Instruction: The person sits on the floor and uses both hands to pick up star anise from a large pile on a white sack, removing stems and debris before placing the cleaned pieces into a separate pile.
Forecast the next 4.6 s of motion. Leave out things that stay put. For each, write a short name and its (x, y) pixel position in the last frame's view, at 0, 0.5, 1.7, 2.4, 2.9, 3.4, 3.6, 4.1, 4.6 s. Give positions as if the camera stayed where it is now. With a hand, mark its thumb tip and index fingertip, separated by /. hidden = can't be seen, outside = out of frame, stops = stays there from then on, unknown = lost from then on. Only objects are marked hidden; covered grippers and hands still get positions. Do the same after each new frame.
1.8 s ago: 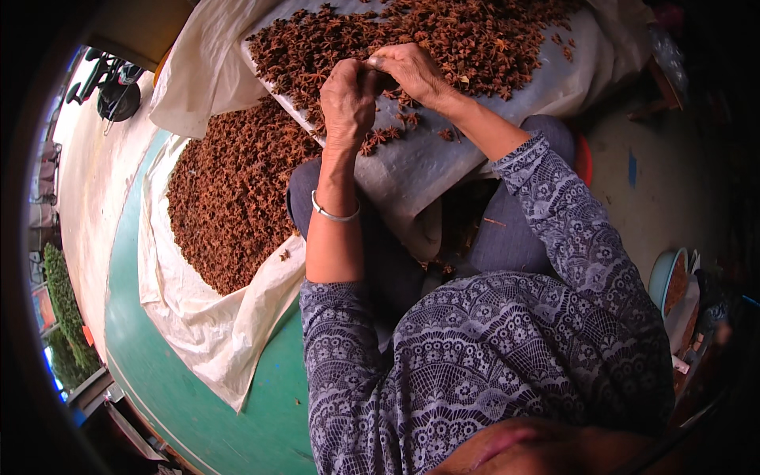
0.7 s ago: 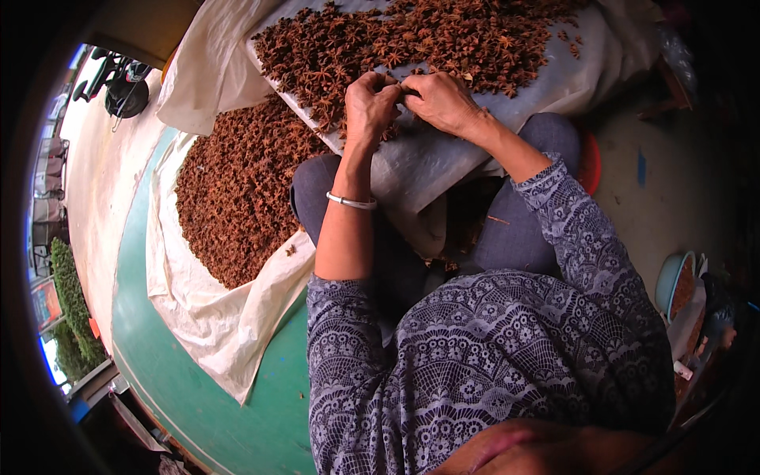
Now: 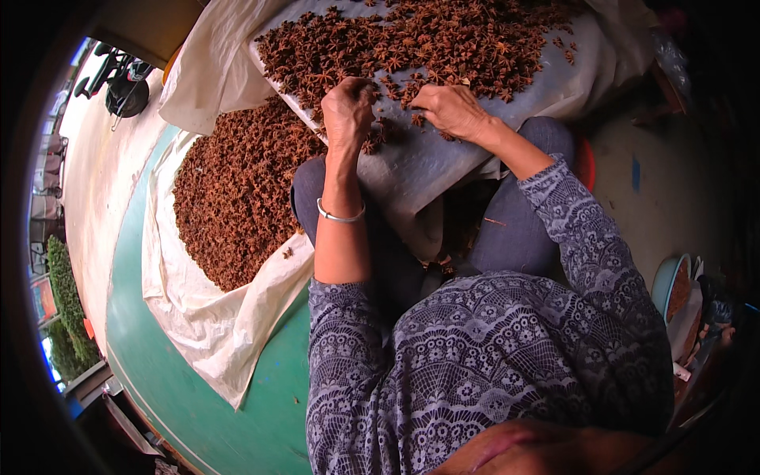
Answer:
left hand: (364, 84)/(364, 79) (401, 79)/(404, 82) (400, 92)/(402, 81) (375, 113)/(377, 103) (401, 120)/(398, 114) (403, 96)/(404, 105) (416, 110)/(417, 121) (388, 112)/(386, 97) (385, 88)/(387, 88)
right hand: (427, 113)/(420, 107) (410, 82)/(415, 77) (445, 130)/(449, 126) (425, 103)/(417, 94) (428, 71)/(424, 49) (407, 89)/(403, 93) (452, 54)/(437, 56) (409, 98)/(403, 89) (402, 86)/(400, 88)

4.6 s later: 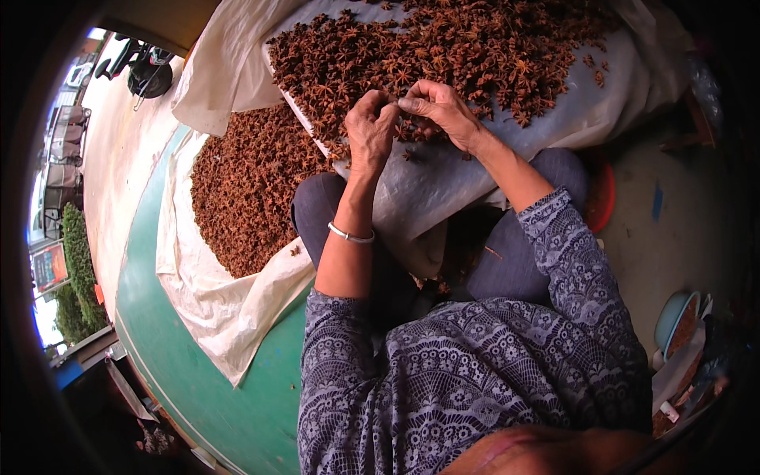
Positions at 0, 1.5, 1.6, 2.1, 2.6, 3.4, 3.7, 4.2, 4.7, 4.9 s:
left hand: (391, 106)/(393, 106) (405, 185)/(409, 184) (409, 191)/(405, 180) (391, 124)/(396, 125) (366, 111)/(361, 103) (389, 128)/(391, 129) (410, 159)/(412, 138) (377, 110)/(368, 100) (405, 109)/(398, 108) (407, 112)/(396, 118)
right hand: (408, 105)/(407, 107) (427, 83)/(421, 69) (426, 85)/(425, 72) (407, 139)/(405, 150) (419, 131)/(409, 129) (422, 104)/(419, 101) (427, 117)/(419, 110) (425, 174)/(412, 171) (420, 111)/(420, 107) (418, 116)/(424, 118)

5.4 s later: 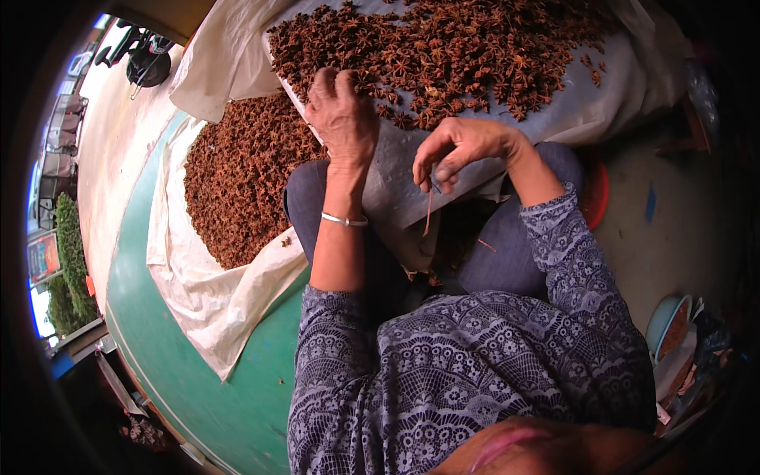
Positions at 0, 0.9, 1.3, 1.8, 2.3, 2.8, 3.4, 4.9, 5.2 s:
left hand: (366, 92)/(354, 76) (357, 110)/(349, 105) (381, 119)/(384, 115) (387, 103)/(388, 103) (409, 106)/(402, 110) (395, 136)/(398, 140) (363, 86)/(352, 68) (367, 96)/(361, 96) (358, 111)/(357, 109)
right hand: (440, 175)/(423, 173) (421, 81)/(413, 75) (442, 70)/(436, 71) (416, 76)/(410, 95) (406, 87)/(415, 105) (417, 80)/(421, 90) (427, 63)/(416, 78) (425, 84)/(428, 87) (414, 113)/(397, 102)

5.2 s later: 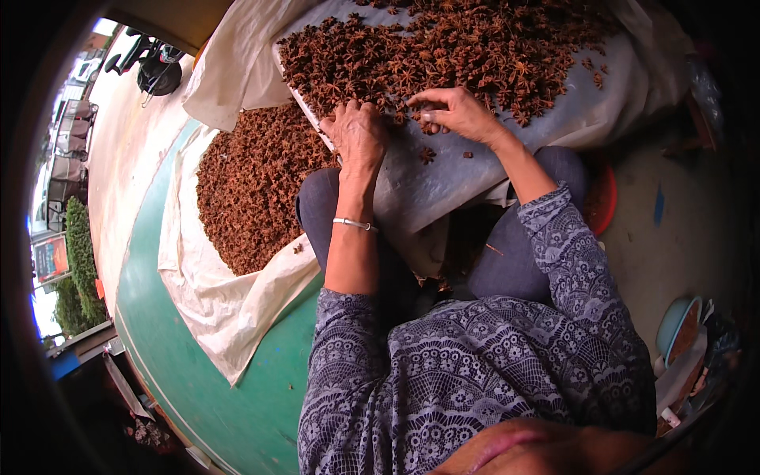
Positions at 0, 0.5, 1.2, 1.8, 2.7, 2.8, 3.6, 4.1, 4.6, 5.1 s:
left hand: (372, 118)/(371, 116) (379, 120)/(376, 114) (366, 109)/(368, 99) (383, 97)/(380, 97) (437, 134)/(426, 107) (436, 129)/(427, 111) (369, 93)/(380, 103) (414, 110)/(411, 103) (338, 89)/(349, 86) (440, 123)/(429, 120)
right hand: (425, 120)/(409, 109) (415, 109)/(401, 93) (433, 182)/(430, 181) (488, 96)/(489, 89) (455, 115)/(452, 111) (446, 116)/(444, 112) (458, 106)/(456, 100) (424, 117)/(426, 110) (416, 149)/(405, 141) (440, 102)/(441, 105)

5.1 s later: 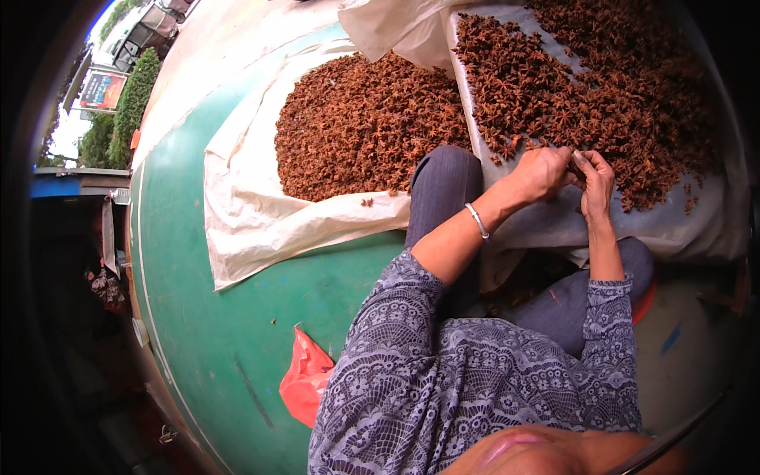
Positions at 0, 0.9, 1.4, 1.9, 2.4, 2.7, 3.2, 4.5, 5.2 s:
translucent white plastic sheet: (392, 24) (392, 24) (392, 24) (392, 24) (392, 24) (392, 24) (392, 24) (402, 11) outside
single star anise pod: (367, 202) (367, 202) (367, 202) (367, 202) (370, 221) (372, 234) hidden hidden hidden
left hand: (571, 171)/(562, 162) (573, 122)/(567, 133) (424, 106)/(428, 100) (442, 226)/(441, 206) (421, 247)/(426, 233) (419, 247)/(425, 237) (442, 176)/(445, 168) (440, 31)/(416, 18) outside
right hand: (576, 153)/(575, 155) (571, 187)/(568, 187) (510, 251)/(504, 246) (488, 279)/(484, 273) (468, 280)/(469, 280) (476, 280)/(476, 279) (495, 276)/(494, 268) (492, 265)/(487, 256) (496, 228)/(491, 223)

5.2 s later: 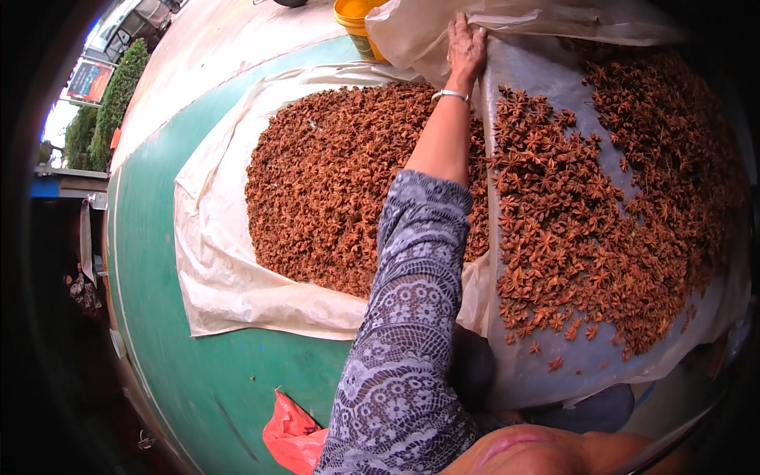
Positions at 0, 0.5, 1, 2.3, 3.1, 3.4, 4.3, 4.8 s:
translucent white plastic sheet: (427, 33) (440, 53) stops
single star anise pod: hidden hidden hidden hidden hidden hidden (590, 319) (593, 335)
left hand: (481, 29)/(454, 13) (470, 226)/(477, 206) (520, 338)/(533, 318) (583, 294)/(576, 287) (537, 312)/(547, 301) (536, 306)/(540, 295) (576, 331)/(580, 325) (590, 338)/(597, 332)
right hand: (493, 363)/(488, 352) (572, 387)/(573, 380) (553, 323)/(565, 297) (594, 299)/(591, 292) (581, 415)/(566, 412) (559, 321)/(565, 303) (593, 315)/(587, 314) (603, 337)/(600, 326)

